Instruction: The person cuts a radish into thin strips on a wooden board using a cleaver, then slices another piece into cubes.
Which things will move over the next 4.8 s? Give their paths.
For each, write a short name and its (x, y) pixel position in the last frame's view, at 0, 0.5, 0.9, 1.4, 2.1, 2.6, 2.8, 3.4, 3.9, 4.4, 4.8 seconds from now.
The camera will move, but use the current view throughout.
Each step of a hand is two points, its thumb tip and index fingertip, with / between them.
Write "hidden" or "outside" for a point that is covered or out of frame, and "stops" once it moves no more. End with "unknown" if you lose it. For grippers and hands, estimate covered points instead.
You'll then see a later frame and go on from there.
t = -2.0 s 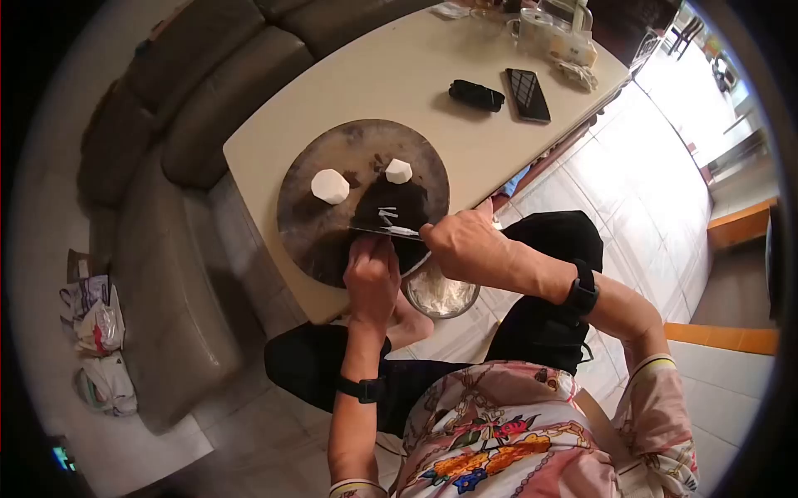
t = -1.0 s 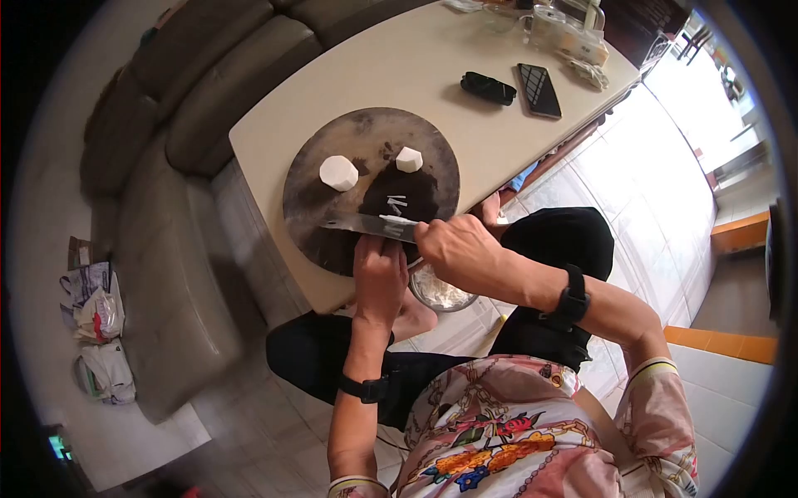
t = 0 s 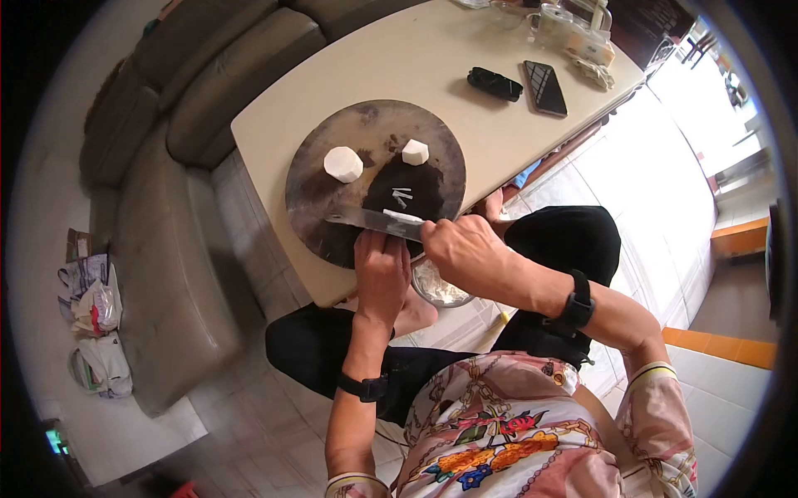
right hand: (443, 249)/(440, 238) (443, 251)/(440, 242) (436, 245)/(436, 240) (438, 249)/(436, 240) (449, 244)/(445, 235) (451, 235)/(450, 229) (454, 240)/(452, 233) (434, 240)/(432, 232) (441, 264)/(443, 257) stops

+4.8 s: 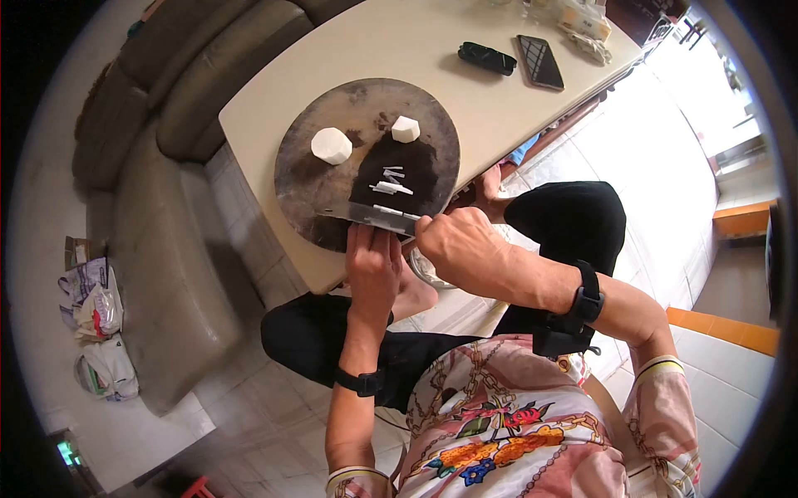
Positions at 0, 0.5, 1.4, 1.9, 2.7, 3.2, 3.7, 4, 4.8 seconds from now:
steel cleaver with black handle: (369, 215) (370, 218) (368, 222) (367, 222) (357, 208) (371, 221) (361, 223) (362, 226) (355, 230)
left hand: (391, 233)/(391, 219) (391, 235)/(389, 220) (389, 237)/(389, 223) (391, 238)/(389, 225) (388, 241)/(386, 228) (384, 242)/(381, 228) (383, 246)/(382, 229) stops
right hand: (438, 245)/(439, 237) (441, 244)/(440, 235) (432, 259)/(434, 254) (435, 251)/(435, 241) (424, 240)/(423, 232) (441, 257)/(442, 248) (425, 259)/(428, 254) stops

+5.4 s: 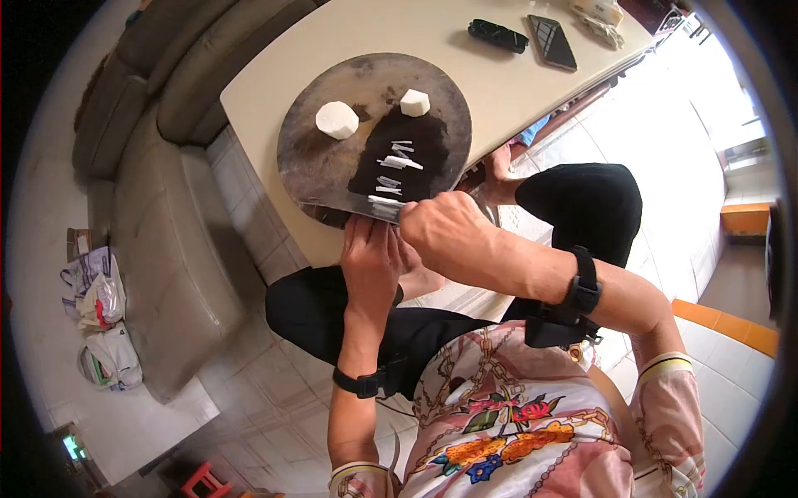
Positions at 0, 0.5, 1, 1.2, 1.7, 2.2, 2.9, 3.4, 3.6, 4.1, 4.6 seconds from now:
steel cleaver with black handle: (354, 205) (360, 208) (366, 212) (350, 204) (353, 199) (370, 178) (354, 187) (358, 182) (362, 181) (357, 172) (360, 180)
left hand: (389, 228)/(391, 209) (388, 229)/(389, 211) (388, 231)/(389, 209) (385, 231)/(383, 215) (389, 231)/(385, 215) (377, 212)/(367, 194) stops
right hand: (422, 237)/(425, 228) (430, 237)/(433, 228) (435, 244)/(436, 234) (419, 235)/(420, 227) (421, 232)/(424, 224) (429, 212)/(441, 211) (415, 223)/(420, 216) (422, 219)/(432, 216) (424, 217)/(432, 215) (409, 208)/(420, 207) (415, 211)/(427, 211)

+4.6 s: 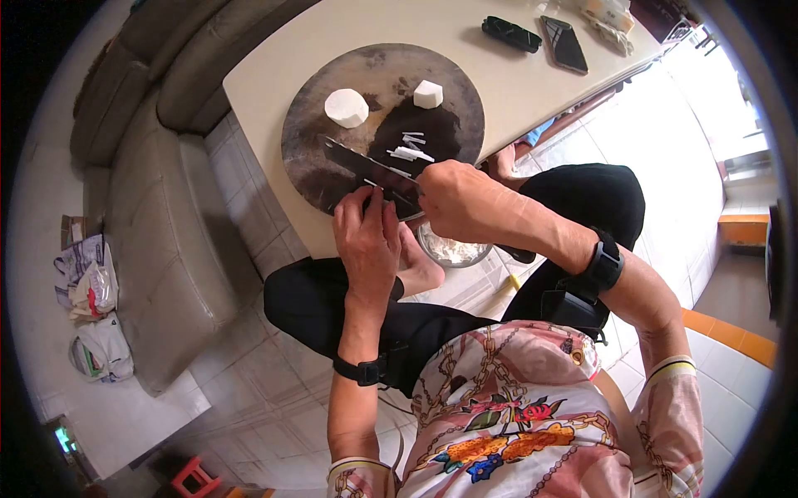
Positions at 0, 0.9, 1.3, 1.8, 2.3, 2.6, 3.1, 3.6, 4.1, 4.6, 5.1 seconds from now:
steel cleaver with black handle: (372, 169) (366, 178) (372, 190) (351, 197) (350, 199) (362, 207) (363, 209) (364, 211) (371, 211) (373, 211) (362, 188)
left hand: (387, 205)/(380, 187) (386, 222)/(378, 206) (387, 212)/(383, 201) (389, 217)/(385, 198) (389, 221)/(385, 200) (392, 228)/(388, 203) (390, 230)/(387, 207) stops
right hand: (427, 203)/(439, 204) (435, 229)/(443, 217) (443, 231)/(447, 221) (417, 231)/(423, 222) (416, 235)/(420, 225) (435, 242)/(436, 231) (439, 245)/(439, 232) (440, 245)/(441, 235) (442, 250)/(443, 238) (449, 249)/(446, 234) (426, 226)/(427, 218)

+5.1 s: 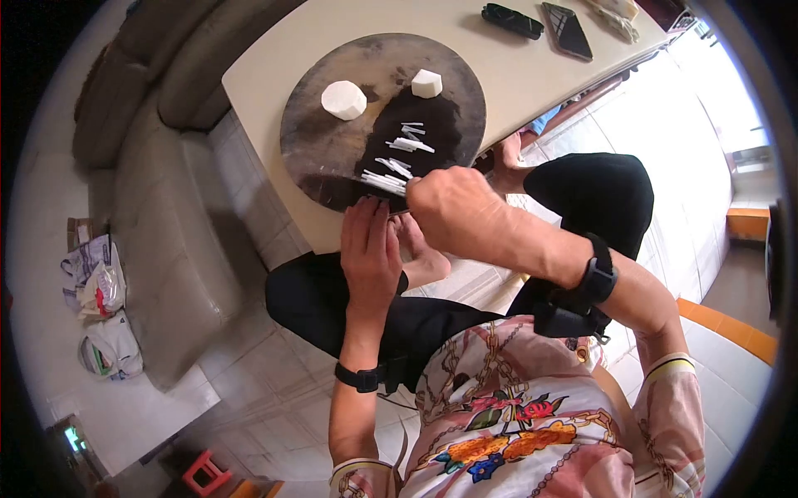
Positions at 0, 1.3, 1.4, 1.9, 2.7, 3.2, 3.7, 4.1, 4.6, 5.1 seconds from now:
steel cleaver with black handle: (359, 182) (423, 135) (422, 132) (466, 120) (401, 212) (405, 197) (433, 143) (504, 79) (515, 76) (537, 71)
bunch of thin white radish strips: (397, 164) (397, 164) (397, 164) (397, 164) (375, 218) (379, 235) (383, 257) (454, 250) hidden hidden
left hand: (389, 223)/(386, 206) (399, 172)/(388, 156) (412, 172)/(389, 154) (341, 234)/(334, 220) (352, 226)/(358, 217) (348, 224)/(355, 221) (367, 239)/(363, 235) (446, 236)/(447, 229) (440, 217)/(448, 214) (437, 230)/(444, 228)
right hand: (425, 219)/(427, 211) (469, 177)/(480, 200) (466, 176)/(476, 196) (525, 162)/(528, 164) (492, 231)/(488, 220) (488, 227)/(492, 220) (503, 183)/(514, 180) (557, 140)/(554, 143) (552, 140)/(561, 146) (568, 155)/(579, 158)

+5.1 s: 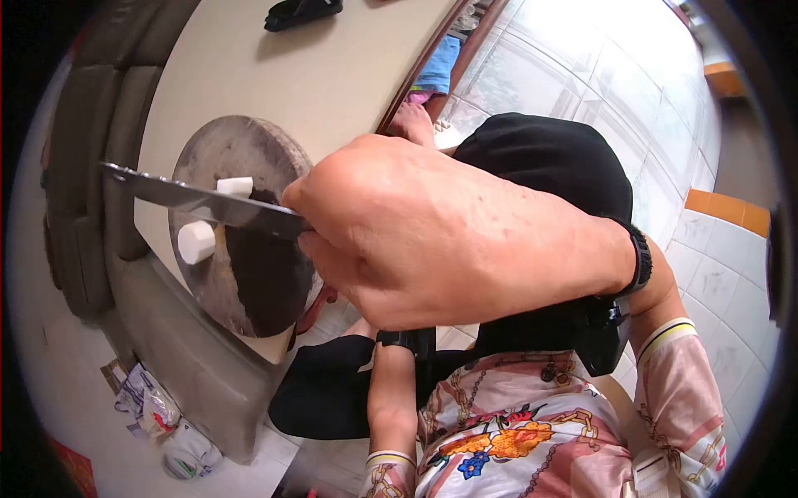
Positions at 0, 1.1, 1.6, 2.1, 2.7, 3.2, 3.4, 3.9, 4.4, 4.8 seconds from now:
steel cleaver with black handle: (209, 205) (248, 141) (243, 150) (223, 104) (208, 83) (204, 94) (193, 120) (166, 194) (155, 231) (174, 216)
small angular white radish chunk: (234, 188) (234, 188) (234, 188) (234, 188) (234, 188) (236, 222) (247, 267) (251, 280) (247, 285) (248, 290)
left hand: (383, 256)/(391, 247) (389, 247)/(395, 241) (391, 248)/(397, 244) (404, 226)/(406, 222) (234, 227)/(204, 207) (225, 220)/(222, 204) (232, 267)/(230, 246) (224, 298)/(218, 277) (259, 274)/(227, 284) (232, 289)/(234, 279)
right hand: (344, 273)/(377, 250) (365, 203)/(378, 193) (373, 221)/(385, 207) (334, 176)/(361, 180) (299, 170)/(318, 176) (296, 177)/(334, 176) (283, 206)/(322, 200) (245, 261)/(289, 248) (218, 283)/(256, 276) (229, 263)/(266, 255)

